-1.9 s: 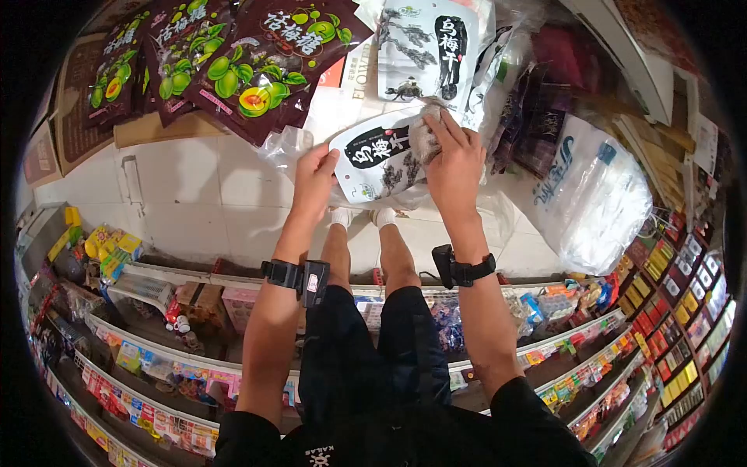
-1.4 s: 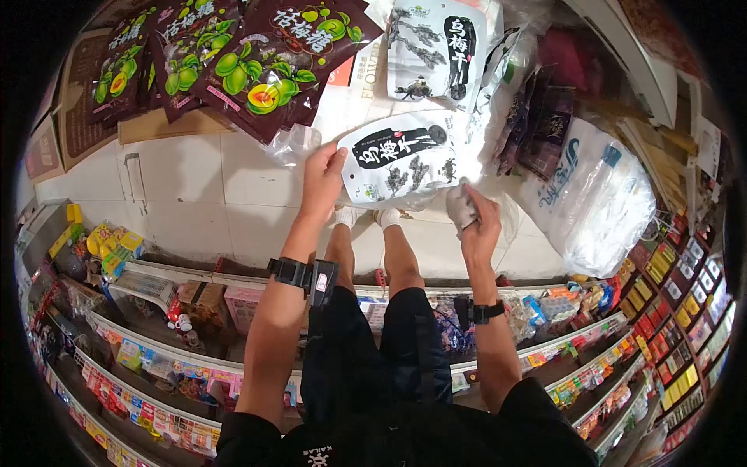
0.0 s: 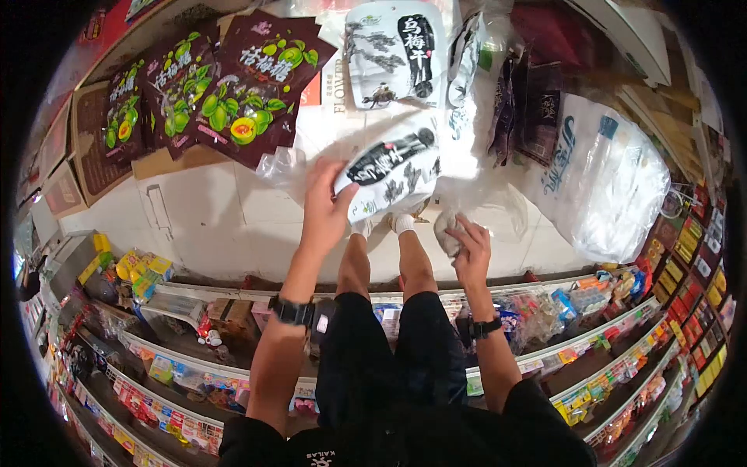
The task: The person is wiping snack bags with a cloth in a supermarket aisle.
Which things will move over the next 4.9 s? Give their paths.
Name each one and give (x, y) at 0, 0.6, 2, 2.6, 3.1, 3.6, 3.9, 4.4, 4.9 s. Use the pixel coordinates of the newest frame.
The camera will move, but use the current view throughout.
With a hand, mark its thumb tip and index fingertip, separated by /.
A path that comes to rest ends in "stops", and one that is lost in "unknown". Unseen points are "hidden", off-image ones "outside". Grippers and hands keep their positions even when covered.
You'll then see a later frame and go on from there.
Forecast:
grey cloth: (448, 232) (459, 248) (463, 240) (360, 150) (350, 202) (335, 173) (362, 179) (407, 182) (459, 211)
white dried plum snack bag: (391, 173) (404, 16) (388, 29) stops
white dried plum snack bag: (463, 61) (463, 61) (400, 164) (381, 150) (386, 151) (394, 150) (393, 147) (396, 151) (400, 156)
left hand: (349, 184)/(343, 162) outside (376, 199)/(370, 196) (320, 166)/(331, 155) (326, 165)/(337, 163) (306, 160)/(335, 159) (340, 164)/(344, 163) stops
right hand: (463, 252)/(449, 233) (474, 269)/(461, 248) (482, 259)/(464, 239) (373, 162)/(349, 129) (364, 218)/(339, 204) (350, 181)/(331, 160) (372, 209)/(351, 195) (409, 213)/(388, 193) (457, 227)/(454, 197)

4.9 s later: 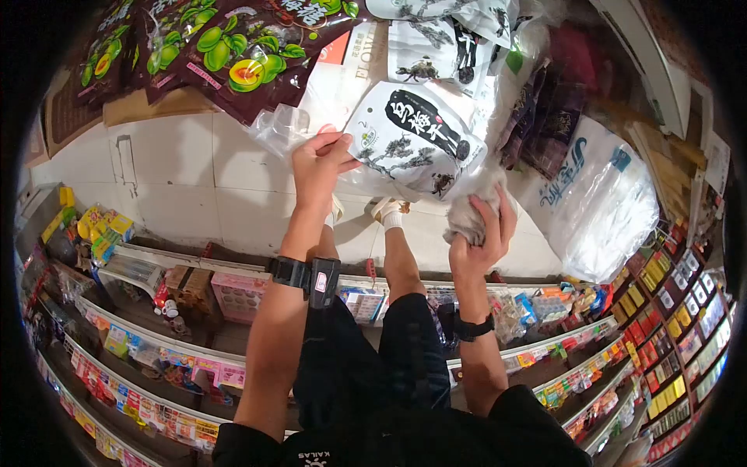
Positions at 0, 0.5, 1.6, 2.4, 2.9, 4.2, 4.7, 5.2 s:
grey cloth: (472, 210) (369, 118) (455, 221) (466, 228) (494, 200) (370, 195) (326, 135) (404, 143)
white dried plum snack bag: (411, 138) (417, 140) (411, 145) (423, 161) (394, 147) (374, 140) (377, 136) (375, 131)
left hand: (348, 136)/(346, 136) (343, 139)/(346, 135) (348, 137)/(347, 135) (363, 162)/(361, 139) (324, 123)/(345, 116) (320, 121)/(335, 121) (314, 118)/(334, 115) (315, 117)/(328, 118)
right hand: (465, 227)/(471, 195) (384, 135)/(368, 106) (466, 225)/(456, 199) (481, 218)/(469, 188) (509, 222)/(491, 187) (363, 223)/(348, 211) (338, 169)/(312, 134) (415, 170)/(406, 120)

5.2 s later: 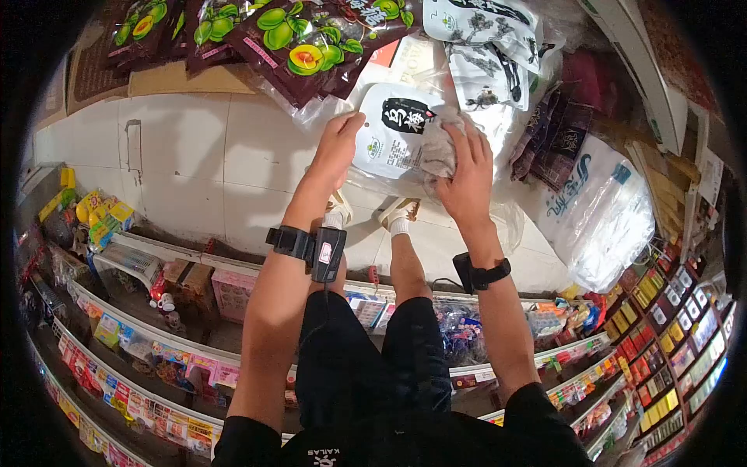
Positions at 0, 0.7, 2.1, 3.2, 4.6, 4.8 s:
grey cloth: (444, 146) (416, 170) (469, 246) (480, 254) (389, 149) (401, 114)
white dried plum snack bag: (414, 133) (416, 134) (402, 161) hidden (474, 33) (474, 33)
white dried plum snack bag: hidden hidden hidden (576, 112) (430, 127) (426, 123)
left hand: (361, 113)/(370, 116) (358, 112)/(365, 117) (359, 156)/(359, 148) (552, 146)/(541, 156) (365, 123)/(374, 126) (365, 125)/(376, 127)
right hand: (450, 172)/(448, 125) (413, 207)/(402, 183) (476, 269)/(468, 243) (483, 274)/(479, 248) (396, 174)/(376, 144) (406, 123)/(397, 92)

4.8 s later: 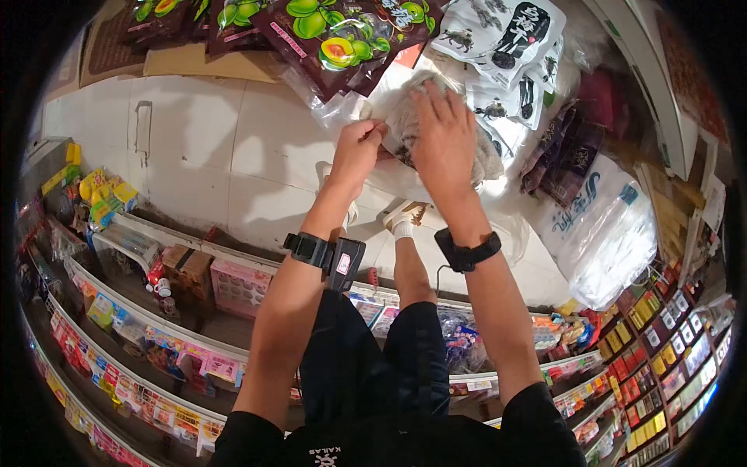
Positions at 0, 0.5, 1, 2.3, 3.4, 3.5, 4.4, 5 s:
grey cloth: (420, 117) (415, 145) (413, 149) (475, 186) (492, 167) (496, 166) (453, 250) (488, 246)
white dried plum snack bag: (444, 128) (448, 131) (444, 134) (444, 141) (444, 151) (443, 150) (460, 149) (467, 154)
left hand: (382, 125)/(393, 128) (380, 128)/(389, 130) (381, 129)/(390, 130) (392, 123)/(394, 130) (398, 149)/(398, 154) (398, 149)/(395, 155) (441, 128)/(440, 102) (422, 179)/(437, 179)
right hand: (424, 126)/(418, 95) (416, 170)/(405, 136) (411, 172)/(394, 145) (469, 207)/(467, 182) (498, 186)/(491, 152) (502, 185)/(496, 149) (479, 247)/(471, 238) (518, 251)/(509, 240)

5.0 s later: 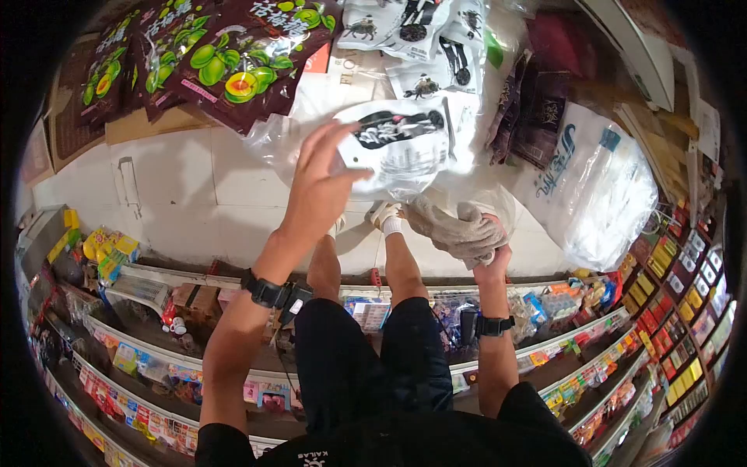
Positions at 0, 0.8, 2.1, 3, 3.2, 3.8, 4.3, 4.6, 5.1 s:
grey cloth: (461, 229) (345, 137) (414, 144) (426, 178) (447, 163) (460, 210) (465, 267) (475, 275) (468, 307)
white dried plum snack bag: (394, 142) (402, 136) (399, 144) (400, 144) (398, 146) (389, 145) (320, 82) (356, 66) (356, 66)
purple snack bag: (540, 117) (540, 117) (540, 117) (540, 117) (540, 117) (540, 117) (540, 117) (540, 117) (517, 134)
left hand: (353, 181)/(368, 177) (312, 108)/(335, 110) (341, 127)/(340, 121) (345, 128)/(348, 124) (345, 128)/(347, 122) (342, 127)/(343, 123) (326, 79)/(323, 59) (539, 143)/(532, 133) (540, 132)/(529, 126)
right hand: (496, 228)/(483, 219) (359, 166)/(333, 125) (420, 163)/(400, 130) (431, 202)/(416, 172) (453, 174)/(444, 136) (469, 228)/(455, 203) (462, 281)/(463, 258) (470, 287)/(476, 265) (467, 314)/(475, 297)

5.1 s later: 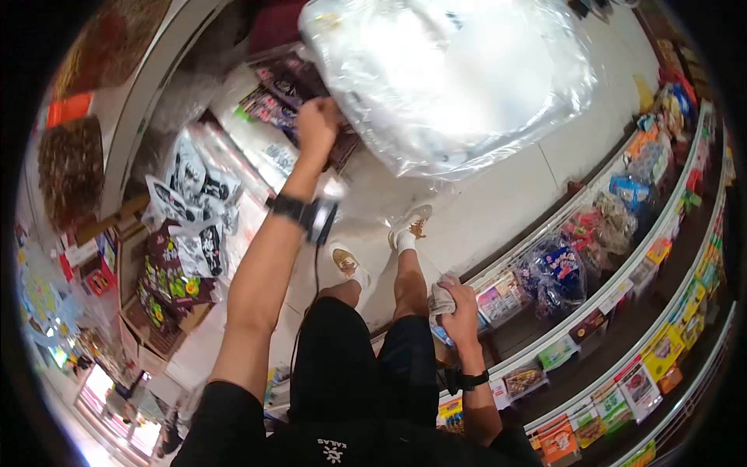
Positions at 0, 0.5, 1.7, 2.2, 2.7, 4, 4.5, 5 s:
grey cloth: (442, 299) (494, 259) (380, 55) (489, 126) outside (447, 3) (516, 135) (513, 241)
purple snack bag: (333, 123) (401, 77) (415, 39) (435, 42) (430, 51) (427, 55) (435, 60) outside
left hand: (342, 96)/(339, 100) (315, 199)/(313, 180) (335, 25)/(336, 29) (339, 17)/(349, 25) (341, 21)/(351, 26) (350, 18)/(355, 42) (352, 25)/(353, 43) outside
right hand: (448, 306)/(442, 285) (498, 269)/(492, 245) (400, 88)/(353, 56) (494, 155)/(466, 123) (438, 6)/outside (460, 22)/outside (519, 160)/(500, 114) (520, 260)/(509, 225)

